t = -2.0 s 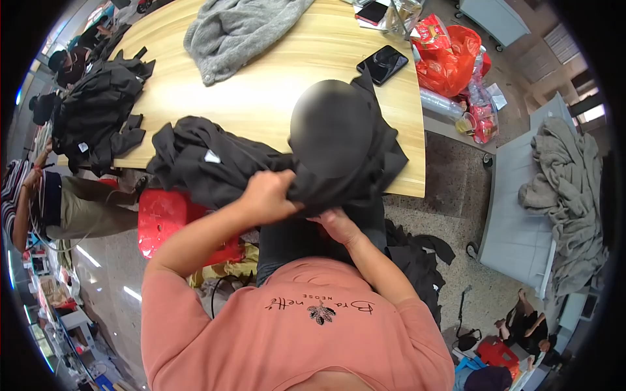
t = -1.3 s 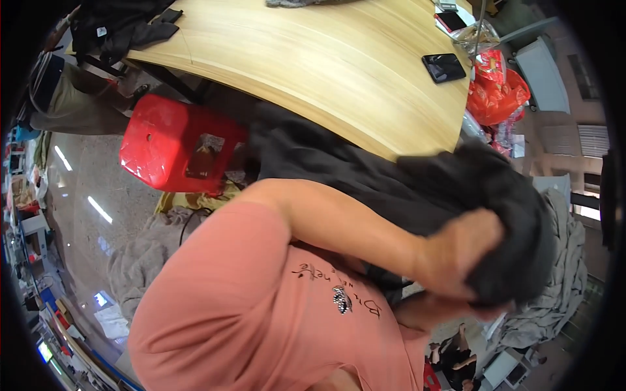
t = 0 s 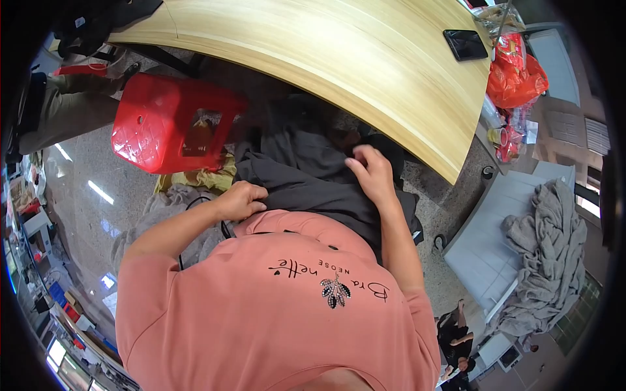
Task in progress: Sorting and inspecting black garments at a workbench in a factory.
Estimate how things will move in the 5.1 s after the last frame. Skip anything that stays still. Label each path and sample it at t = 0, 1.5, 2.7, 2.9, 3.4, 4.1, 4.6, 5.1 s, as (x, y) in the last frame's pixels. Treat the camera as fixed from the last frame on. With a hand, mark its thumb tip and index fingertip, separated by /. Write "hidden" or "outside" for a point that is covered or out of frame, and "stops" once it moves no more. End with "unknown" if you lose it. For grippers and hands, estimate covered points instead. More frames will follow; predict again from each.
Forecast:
black button-up garment: (313, 186) (314, 186) (315, 193) (343, 196) (357, 189) (365, 187) (365, 192) (367, 193)
left hand: (262, 208)/(258, 201) (286, 175)/(277, 175) (307, 173)/(314, 172) (308, 166)/(310, 166) (288, 130)/(300, 131) (296, 142)/(302, 140) (294, 145)/(297, 144) (296, 146)/(297, 146)
right hand: (346, 167)/(350, 160) (311, 169)/(305, 162) (315, 179)/(311, 172) (313, 177)/(312, 170) (292, 154)/(299, 154) (293, 145)/(296, 143) (291, 153)/(300, 144) (300, 156)/(302, 153)

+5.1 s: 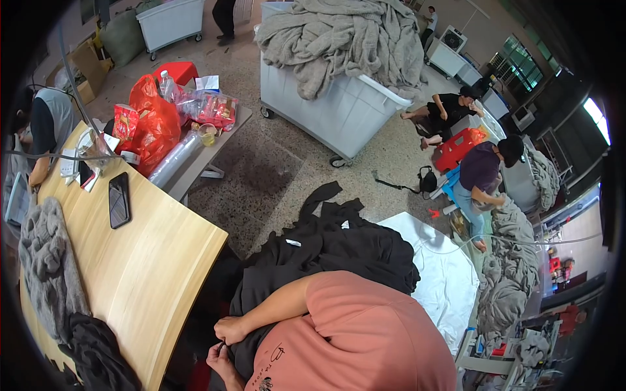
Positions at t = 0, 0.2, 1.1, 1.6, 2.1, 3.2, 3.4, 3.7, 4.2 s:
black button-up garment: (264, 283) (264, 285) (264, 315) (253, 351) stops
left hand: (223, 345)/(223, 344) (225, 345)/(225, 344) (222, 350)/(219, 351) (222, 362)/(221, 360) (219, 358)/(218, 354) (223, 352)/(223, 349) stops
right hand: (231, 344)/(229, 341) (230, 340)/(229, 340) (229, 331)/(233, 328) (236, 354)/(226, 358) (234, 358)/(229, 361) (235, 352)/(230, 355) (231, 351)/(228, 354) stops

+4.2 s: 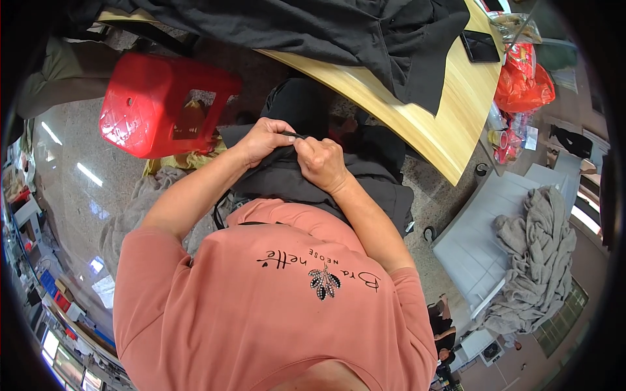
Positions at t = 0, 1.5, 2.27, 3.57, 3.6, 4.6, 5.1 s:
black button-up garment: (303, 182) (299, 174) (299, 182) (339, 180) (339, 181) (346, 182) (319, 177)
left hand: (293, 141)/(296, 141) (271, 130)/(269, 131) (280, 121)/(279, 123) (291, 133)/(289, 127) (292, 137)/(289, 130) (292, 152)/(286, 153) (300, 146)/(294, 143)
right hand: (302, 150)/(299, 146) (311, 141)/(315, 142) (278, 155)/(275, 148) (284, 188)/(279, 181) (283, 192)/(277, 185) (305, 177)/(303, 174) (311, 171)/(306, 165)

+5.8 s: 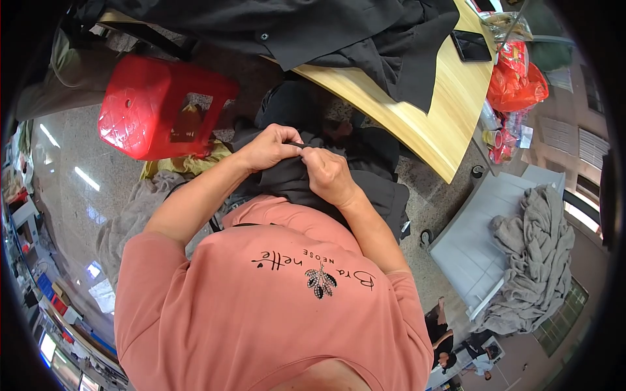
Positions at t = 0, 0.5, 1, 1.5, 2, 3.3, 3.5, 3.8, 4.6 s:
black button-up garment: (305, 181) (306, 184) (309, 181) (308, 181) (303, 186) (447, 351) (423, 360) (424, 348) (355, 241)
left hand: (301, 150)/(300, 151) (301, 156)/(302, 157) (298, 155)/(300, 154) (298, 154)/(299, 153) (292, 155)/(294, 151) (406, 324)/(413, 334) (374, 329)/(378, 335) (367, 315)/(371, 316) (369, 211)/(374, 210)
right hand: (311, 162)/(303, 156) (311, 164)/(307, 159) (308, 156)/(305, 153) (306, 158)/(308, 151) (299, 160)/(303, 156) (411, 290)/(419, 281) (371, 312)/(375, 302) (350, 326)/(350, 317) (350, 257)/(347, 256)

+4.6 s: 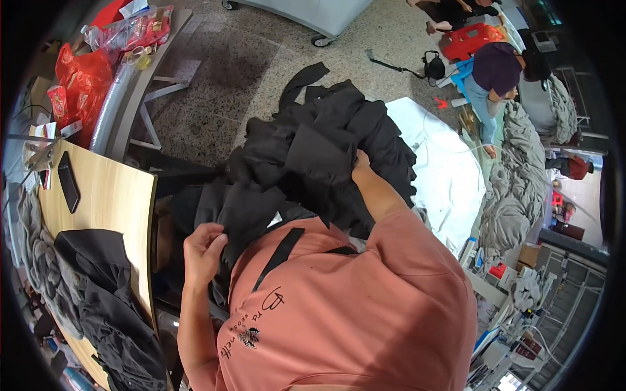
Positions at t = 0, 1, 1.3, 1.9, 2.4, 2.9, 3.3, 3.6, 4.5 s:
black button-up garment: (318, 156) (316, 129) (329, 94) stops
black garment with white label: (235, 215) (235, 215) (202, 240) (189, 306) (186, 323) (182, 317) (182, 265) (195, 240) (241, 197)
left hand: (224, 237)/(223, 229) (190, 300)/(185, 297) (217, 314)/(211, 313) (248, 309)/(223, 310) (213, 328)/(213, 327) (204, 293)/(194, 293) (198, 274)/(192, 267) (196, 283)/(196, 279) (201, 253)/(204, 249)
right hand: (346, 150)/(348, 149) (286, 173)/(288, 168) (232, 182)/(228, 174) (226, 227)/(213, 235) (226, 201)/(224, 202) (207, 260)/(201, 264) (213, 272)/(210, 271) (203, 288)/(202, 286) (202, 292)/(201, 297)

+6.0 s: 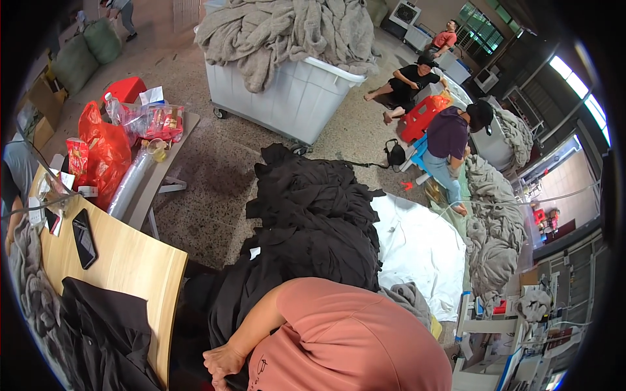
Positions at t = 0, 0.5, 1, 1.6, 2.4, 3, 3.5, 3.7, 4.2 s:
black garment with white label: (249, 283) (248, 285) (248, 286) (247, 299) (243, 352) (248, 355) (238, 323) (236, 312) (234, 307)
left hand: (220, 366)/(217, 360) (223, 371)/(219, 364) (223, 369)/(222, 365) (227, 367)/(224, 364) (235, 376)/(234, 376) (230, 372)/(230, 370) (237, 373)/(236, 373) (239, 372)/(238, 372) (234, 371)/(231, 371)
right hand: (226, 379)/(225, 376) (228, 375)/(228, 374) (229, 366)/(226, 367) (228, 363)/(225, 361) (227, 355)/(220, 359) (238, 366)/(236, 369) (241, 373)/(238, 374) (243, 373)/(240, 375) (233, 368)/(230, 369)

